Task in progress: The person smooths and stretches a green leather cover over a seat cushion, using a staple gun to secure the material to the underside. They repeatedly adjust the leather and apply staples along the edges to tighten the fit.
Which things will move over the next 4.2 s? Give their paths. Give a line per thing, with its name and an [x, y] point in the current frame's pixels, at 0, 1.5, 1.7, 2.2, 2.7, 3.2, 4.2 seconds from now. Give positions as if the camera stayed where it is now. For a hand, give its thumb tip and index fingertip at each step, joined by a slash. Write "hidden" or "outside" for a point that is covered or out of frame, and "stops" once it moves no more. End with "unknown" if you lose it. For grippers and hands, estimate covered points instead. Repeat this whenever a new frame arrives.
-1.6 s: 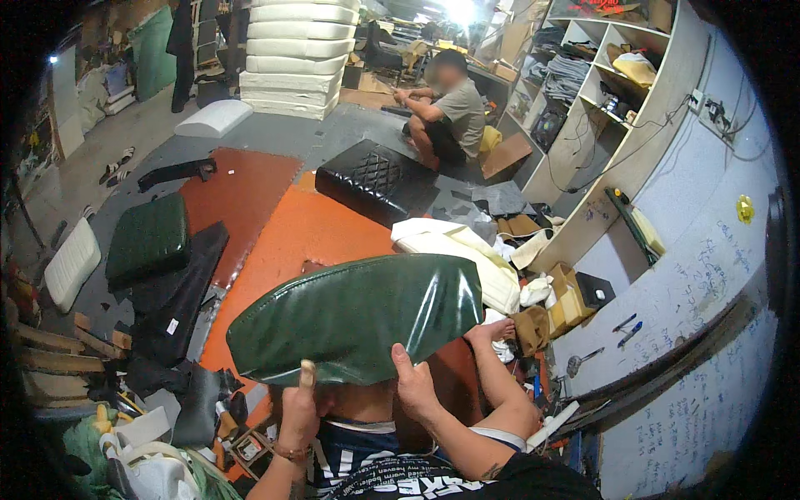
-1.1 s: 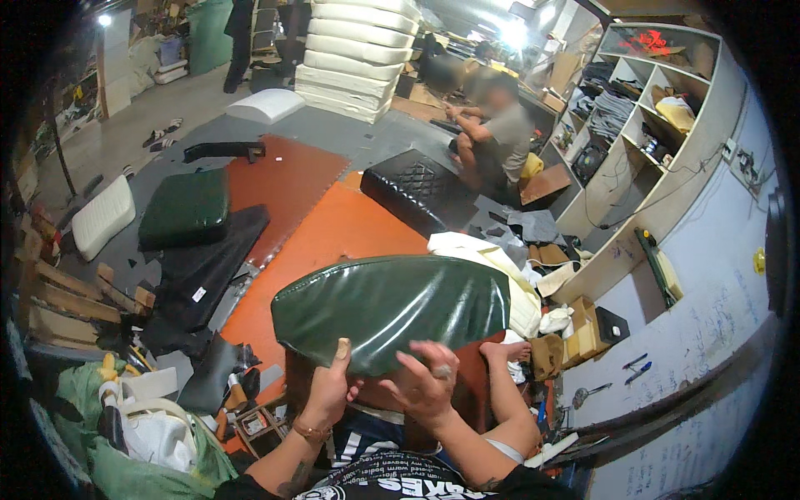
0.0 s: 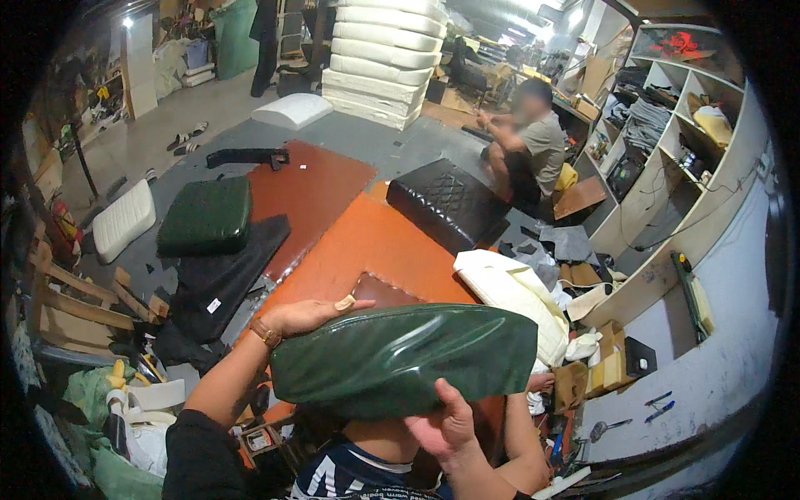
green leather-covered seat cushion: [402, 357] [397, 356] [401, 351] [396, 349] [394, 357] [392, 362] [393, 320]
left hand: [354, 301]/[374, 305] [306, 411]/[327, 408] [332, 376]/[354, 383] [342, 359]/[365, 378] [345, 386]/[359, 413] [351, 420]/[350, 400] [318, 356]/[317, 346]
right hand: [443, 380]/[417, 364] [399, 385]/[382, 393] [389, 420]/[400, 416] [397, 387]/[381, 374] [397, 411]/[381, 396] [389, 429]/[379, 415] [369, 396]/[372, 387]

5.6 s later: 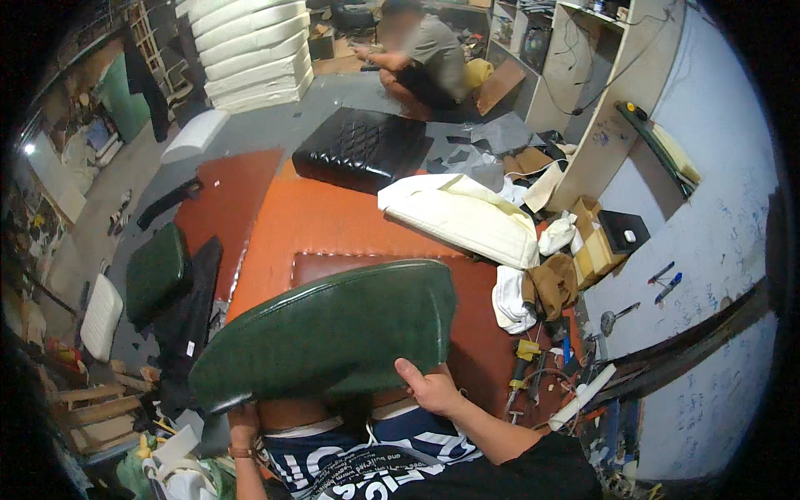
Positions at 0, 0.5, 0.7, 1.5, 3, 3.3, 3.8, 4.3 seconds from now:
green leather-covered seat cushion: [331, 335] [319, 334] [318, 335] [309, 334] [311, 357] [312, 356] [325, 352] [320, 316]
left hand: [254, 407]/[248, 402] [283, 383]/[314, 386] [302, 370]/[326, 374] [295, 377]/[315, 396] [289, 400]/[318, 401] [294, 405]/[321, 406] [318, 408]/[320, 405] [317, 373]/[313, 373]
right hand: [400, 361]/[399, 381] [385, 334]/[377, 322] [374, 341]/[366, 329] [356, 346]/[333, 346] [349, 391]/[345, 392] [351, 397]/[348, 387] [355, 390]/[354, 398] [334, 349]/[341, 354]

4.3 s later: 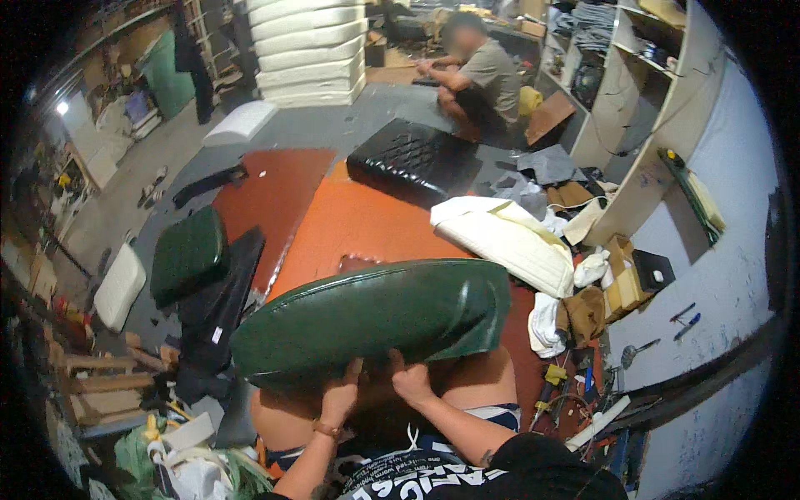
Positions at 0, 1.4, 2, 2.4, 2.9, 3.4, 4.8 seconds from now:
green leather-covered seat cushion: [372, 321] [360, 251] [348, 252] [349, 249] [355, 260] [361, 286] [340, 282]
yellow pneumatic staple gun: [551, 382] [550, 383] [379, 283] [357, 290] [410, 309] [478, 388] [478, 388]
left hand: [361, 377]/[355, 377] [337, 266]/[317, 202] [348, 263]/[329, 205] [344, 257]/[331, 207] [347, 277]/[341, 220] [251, 264]/[249, 254] [286, 353]/[295, 318]
right hand: [385, 355]/[387, 361] [529, 389]/[553, 383] [382, 298]/[392, 286] [365, 302]/[375, 294] [399, 330]/[406, 313] [477, 296]/[501, 273] [323, 339]/[324, 351]

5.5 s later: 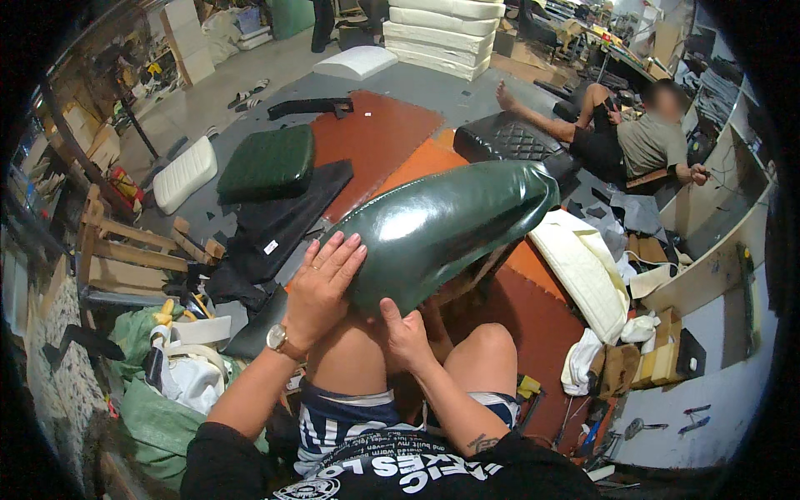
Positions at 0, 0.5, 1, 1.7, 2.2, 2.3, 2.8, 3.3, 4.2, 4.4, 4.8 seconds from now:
green leather-covered seat cushion: [431, 237] [423, 239] [425, 231] [427, 232] [425, 232] [431, 229] [429, 225] [432, 225] [435, 226] [442, 228] [443, 225]
yellow pneumatic staple gun: [530, 392] [530, 392] [530, 392] [527, 388] [518, 299] [502, 307] [396, 312] [396, 327] [506, 283] [532, 287] [475, 284]
left hand: [342, 285]/[361, 251] [366, 291]/[345, 244] [353, 277]/[337, 239] [338, 272]/[333, 238] [336, 278]/[330, 242] [339, 277]/[333, 240] [340, 280]/[334, 242] [340, 282]/[337, 247] [379, 177]/[369, 155] [422, 229]/[403, 182] [401, 263]/[407, 192]
right hand: [386, 299]/[370, 308] [376, 297]/[373, 316] [358, 277]/[359, 285] [523, 383]/[531, 389] [515, 303]/[503, 304] [500, 295]/[475, 306] [390, 307]/[375, 322] [382, 319]/[372, 337] [463, 314]/[476, 283] [485, 312]/[491, 295] [434, 310]/[442, 298]

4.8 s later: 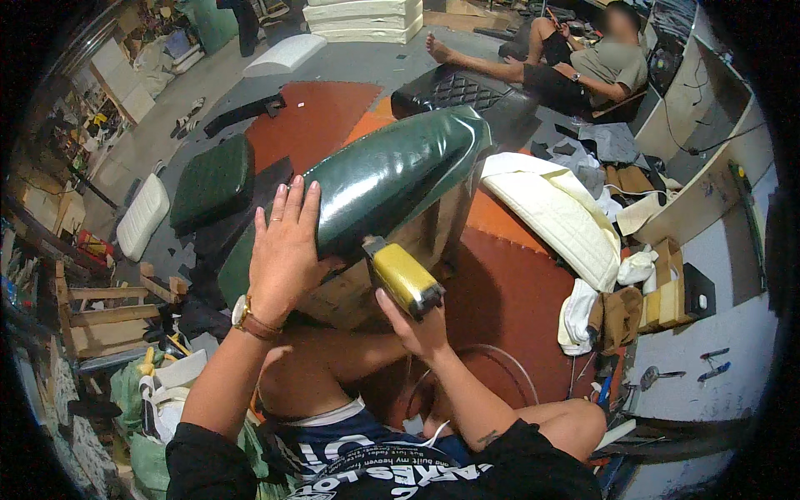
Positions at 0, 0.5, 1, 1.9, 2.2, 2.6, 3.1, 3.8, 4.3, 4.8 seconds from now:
green leather-covered seat cushion: [365, 210] [359, 212] [365, 213] [387, 223] [388, 240] [412, 274] [411, 269] [417, 286] [424, 297] [437, 294]
yellow pneumatic staple gun: [404, 278] [408, 285] [527, 352] stops
left hand: [330, 264]/[312, 185] [333, 261]/[312, 183] [346, 254]/[319, 184] [343, 259]/[344, 200] [309, 282]/[316, 224] [450, 323]/[454, 266] [448, 305]/[442, 306] [444, 346]/[438, 346] [440, 363]/[436, 368] [451, 381]/[439, 373]
right hand: [379, 308]/[386, 292] [399, 305]/[404, 287] [499, 281]/[509, 264] [465, 178]/[466, 202] [442, 224]/[439, 257] [471, 299]/[461, 328] [489, 283]/[482, 273] [499, 311]/[495, 293] [511, 340]/[495, 323] [503, 344]/[488, 328]

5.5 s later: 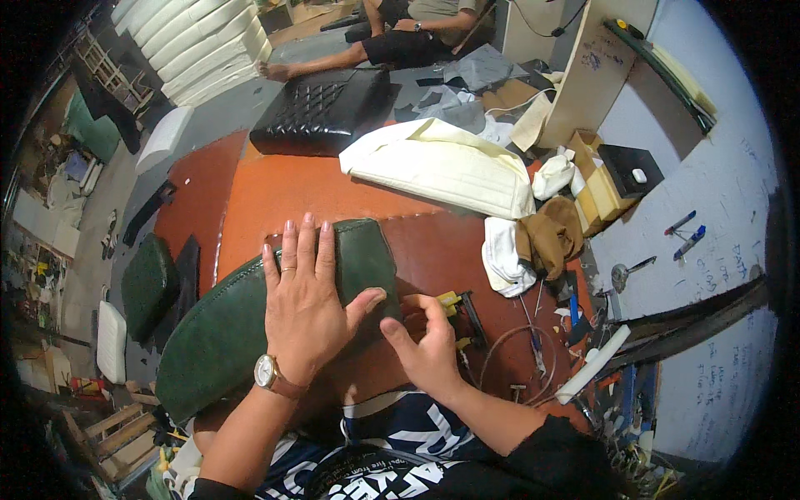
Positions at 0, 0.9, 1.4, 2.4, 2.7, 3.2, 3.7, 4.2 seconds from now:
green leather-covered seat cushion: [281, 320] [280, 310] [291, 298] [293, 250] [276, 250] [252, 244] [249, 241] [245, 245]
yellow pneumatic staple gun: [459, 315] [459, 315] [459, 315] [451, 311] [443, 283] [391, 223] [383, 232] [375, 244]
left hand: [378, 291]/[322, 227] [387, 286]/[334, 214] [370, 294]/[329, 208] [320, 217]/[293, 150] [321, 218]/[290, 149] [329, 220]/[297, 148] stops
right hand: [384, 322]/[405, 302] [377, 335]/[379, 352] [353, 320]/[349, 316] [449, 329]/[457, 309] [433, 299]/[438, 284] [404, 212]/[382, 201] [397, 223]/[385, 209] [360, 262]/[364, 250]

